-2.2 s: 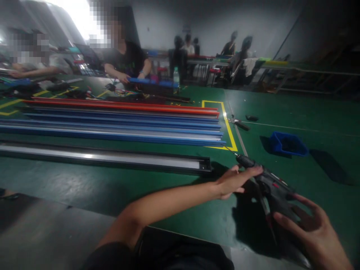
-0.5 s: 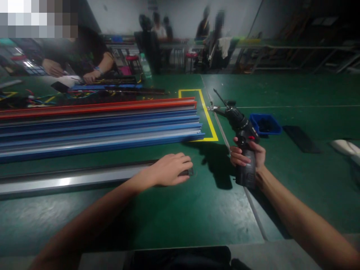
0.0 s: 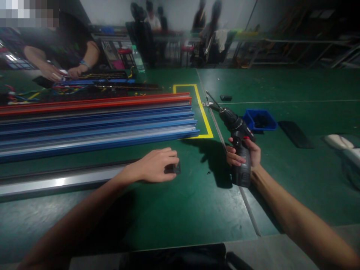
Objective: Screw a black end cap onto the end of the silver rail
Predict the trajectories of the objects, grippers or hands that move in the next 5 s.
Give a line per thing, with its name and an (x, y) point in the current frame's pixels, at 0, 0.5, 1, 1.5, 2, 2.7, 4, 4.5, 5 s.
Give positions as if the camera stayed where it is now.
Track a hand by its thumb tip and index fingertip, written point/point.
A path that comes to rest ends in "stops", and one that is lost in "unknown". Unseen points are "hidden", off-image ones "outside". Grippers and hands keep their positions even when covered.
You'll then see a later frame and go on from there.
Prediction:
black cordless drill: (240, 140) (242, 137) (245, 136) (250, 137) (269, 132) (269, 130) (217, 169) (215, 170) (214, 167)
silver rail with black edges: (79, 180) (71, 180) (60, 180) (51, 182) stops
black end cap: (177, 168) (167, 166) stops
small black screw: hidden (209, 173) (209, 173) hidden hidden hidden (143, 158) stops
left hand: (175, 174)/(173, 170) (164, 173)/(162, 169) (165, 175)/(165, 166) (214, 176)/(209, 170) (208, 171)/(211, 173) (223, 168)/(223, 170) (141, 163)/(141, 162) (143, 162)/(142, 158) (144, 161)/(143, 158)
right hand: (242, 137)/(225, 141) (248, 138)/(236, 137) (251, 136)/(239, 136) (264, 143)/(246, 139) (272, 148)/(263, 137) (268, 142)/(264, 133) (220, 176)/(206, 177) (218, 183)/(203, 177) (218, 181)/(204, 176)

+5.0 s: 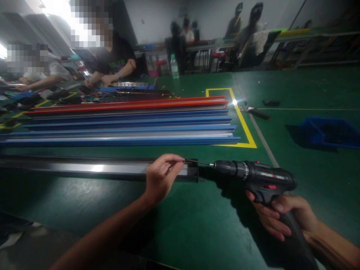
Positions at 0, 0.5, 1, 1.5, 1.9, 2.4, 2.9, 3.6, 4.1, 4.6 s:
black cordless drill: (268, 187) (268, 189) (269, 190) (273, 195) (276, 191) (277, 188) (280, 188) (312, 192) (296, 194) (294, 195)
silver rail with black edges: (98, 168) (98, 168) (98, 168) (98, 168) (98, 168) (98, 168) (98, 168) (106, 167) (111, 168) (119, 169)
small black screw: (184, 160) (185, 162) (186, 164) (187, 169) (187, 168) (186, 163) (185, 161) (207, 173) hidden hidden
left hand: (182, 163)/(181, 160) (182, 164)/(180, 161) (182, 166)/(181, 163) (180, 166)/(178, 166) (184, 168)/(181, 171) (183, 164)/(179, 156) (182, 177)/(180, 142) (198, 171)/(209, 168) (196, 167)/(201, 174) (196, 167)/(201, 174)
right hand: (275, 207)/(252, 196) (276, 211)/(252, 199) (276, 210)/(253, 200) (287, 214)/(253, 207) (278, 202)/(255, 205) (285, 210)/(262, 202) (289, 209)/(265, 200) (321, 216)/(295, 203) (308, 217)/(281, 208) (308, 220)/(281, 211)

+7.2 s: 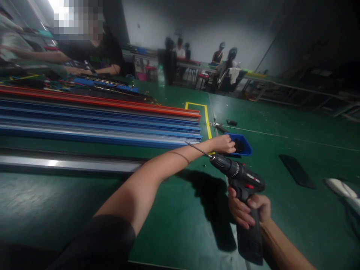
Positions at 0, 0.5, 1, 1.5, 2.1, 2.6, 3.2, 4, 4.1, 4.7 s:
black cordless drill: (245, 187) (244, 189) (240, 186) (236, 184) (228, 189) stops
silver rail with black edges: (67, 164) (67, 164) (67, 164) (79, 162) (85, 161) (83, 162) (80, 162) (84, 163) (85, 163) (88, 163)
small black screw: hidden hidden (177, 149) (172, 167) hidden hidden hidden hidden hidden hidden
left hand: (230, 146)/(229, 148) (229, 142)/(238, 145) (170, 152)/(178, 149) (162, 169)/(171, 168) (162, 169)/(168, 172) stops
right hand: (251, 204)/(236, 194) (248, 205)/(234, 196) (245, 193)/(230, 192) (237, 197)/(226, 194) (229, 203)/(218, 199) stops

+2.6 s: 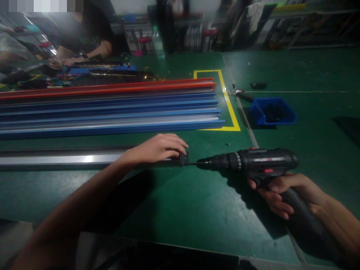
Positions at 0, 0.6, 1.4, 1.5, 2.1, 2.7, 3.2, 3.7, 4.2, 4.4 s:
silver rail with black edges: (89, 158) (85, 159) (91, 160) (91, 159) (96, 159) (95, 158) (95, 158) (93, 159) (106, 159) (100, 159)
right hand: (272, 188)/(254, 185) (272, 188)/(254, 185) (272, 188)/(255, 185) (273, 188)/(254, 184) (271, 187)/(253, 184) (271, 187)/(252, 185) (270, 187)/(252, 185) (271, 185)/(245, 182) (270, 181)/(253, 179) (266, 180)/(256, 180)

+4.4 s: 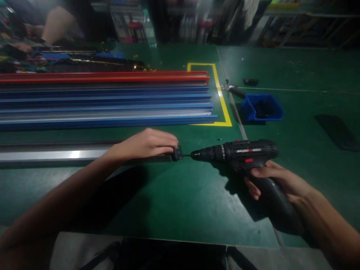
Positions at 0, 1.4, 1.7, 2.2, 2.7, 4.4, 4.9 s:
black cordless drill: (250, 161) (250, 169) (250, 170) (256, 172) (257, 169) hidden hidden
silver rail with black edges: (80, 154) (50, 160) stops
small black screw: hidden hidden (185, 191) (163, 163) (170, 168) hidden (160, 184)
left hand: (171, 151)/(178, 151) (177, 191)/(184, 183) (184, 192)/(185, 189) (158, 165)/(161, 163) (166, 172)/(166, 168) unknown
right hand: (253, 173)/(244, 174) (251, 179)/(241, 183) (251, 181)/(238, 182) (260, 188)/(241, 183) (264, 188)/(243, 181) unknown

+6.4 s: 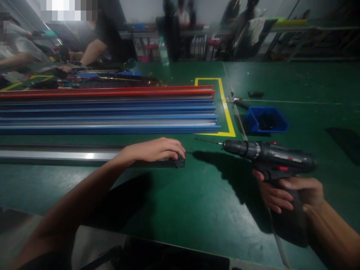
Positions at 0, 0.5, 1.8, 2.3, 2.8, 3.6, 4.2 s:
black cordless drill: (281, 168) (272, 166) hidden hidden hidden (254, 173) (253, 172)
silver rail with black edges: (89, 156) (94, 152) (74, 149) (33, 151) (79, 149) (99, 149) (99, 150)
left hand: (178, 156)/(185, 161) (176, 152)/(180, 160) (175, 149)/(178, 155) stops
right hand: (285, 184)/(264, 177) (275, 179)/(256, 174) unknown

